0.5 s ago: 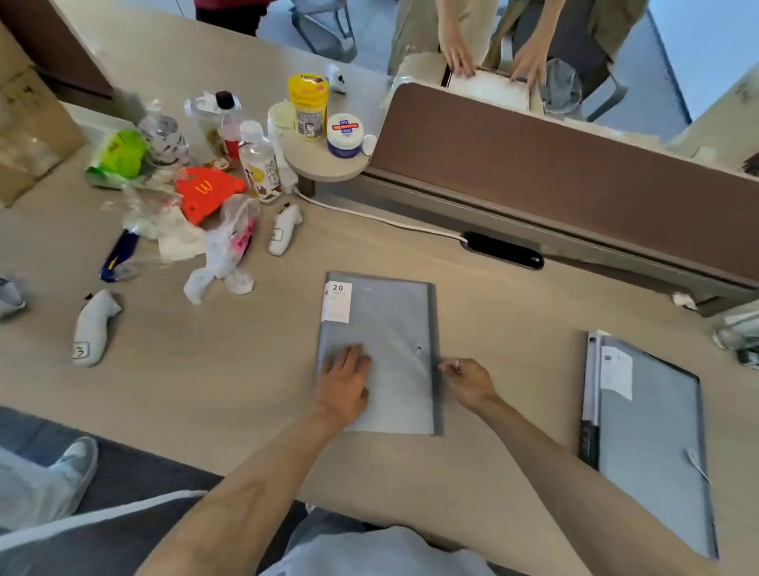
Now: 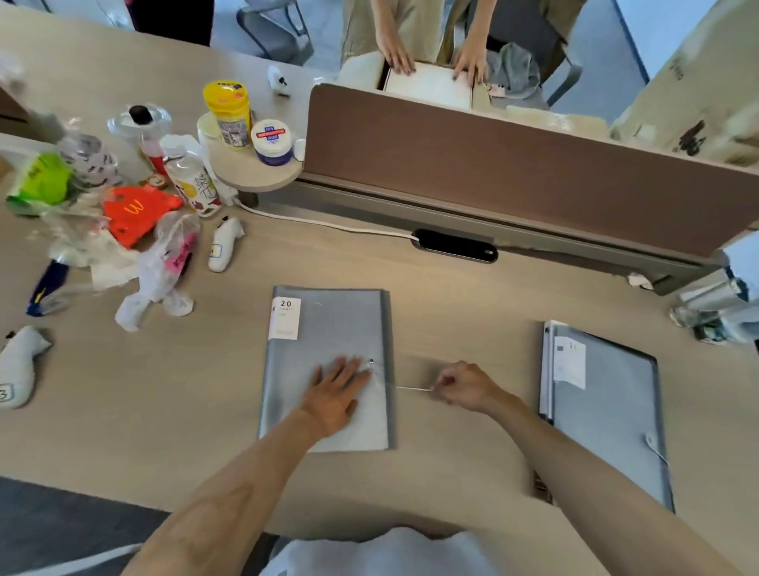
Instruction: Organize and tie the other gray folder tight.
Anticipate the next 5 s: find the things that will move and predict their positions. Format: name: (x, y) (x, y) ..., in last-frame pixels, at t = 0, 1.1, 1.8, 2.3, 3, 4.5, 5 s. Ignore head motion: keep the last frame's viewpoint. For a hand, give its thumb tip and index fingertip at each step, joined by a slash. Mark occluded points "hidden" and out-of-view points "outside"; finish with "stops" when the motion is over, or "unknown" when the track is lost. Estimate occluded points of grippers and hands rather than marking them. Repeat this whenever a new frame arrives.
gray folder with white 20 label: (326, 368) (315, 398) (315, 399) (315, 399) (315, 399) (316, 400) (321, 402)
left hand: (346, 416)/(355, 393) (337, 448)/(359, 416) (343, 438)/(354, 404) (346, 439)/(358, 402) (330, 452)/(346, 426) (325, 456)/(342, 437) (284, 401)/(270, 364)
right hand: (435, 392)/(439, 399) (369, 389)/(363, 398) (360, 378)/(357, 387) (395, 420)/(385, 414) (352, 392)/(356, 387) (363, 404)/(377, 407) (390, 404)/(381, 403)

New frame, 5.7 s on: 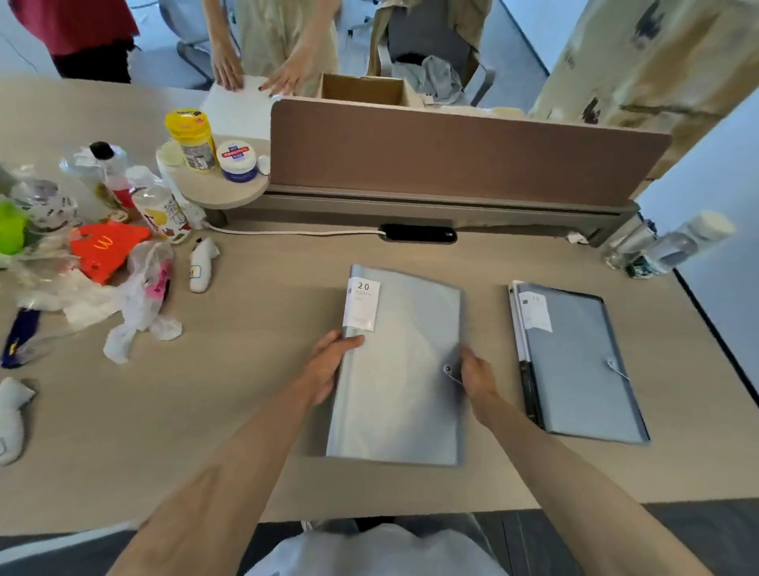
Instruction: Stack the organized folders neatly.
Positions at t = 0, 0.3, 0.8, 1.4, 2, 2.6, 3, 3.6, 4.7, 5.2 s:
gray folder with white 20 label: (400, 363) (494, 359) (596, 363) (589, 362) (604, 356) (598, 285) (584, 308) (583, 291) (579, 299) (586, 296)
stack of gray and black folders: (576, 360) (576, 360) hidden hidden (600, 342) (612, 262) (593, 287) (591, 269) (581, 301) (587, 299)
left hand: (365, 344)/(363, 338) (456, 326)/(453, 317) (556, 337)/(547, 324) (592, 349)/(534, 343) (609, 341)/(578, 331) (583, 286)/(559, 254) (565, 297)/(535, 260) (550, 304)/(528, 256) (561, 280)/(529, 278) (580, 276)/(536, 276)
right hand: (460, 346)/(449, 366) (569, 349)/(557, 349) (643, 350)/(631, 358) (626, 358)/(623, 364) (624, 333)/(628, 349) (648, 276)/(649, 266) (633, 304)/(638, 282) (619, 299)/(631, 276) (599, 293)/(613, 288) (605, 287)/(619, 287)

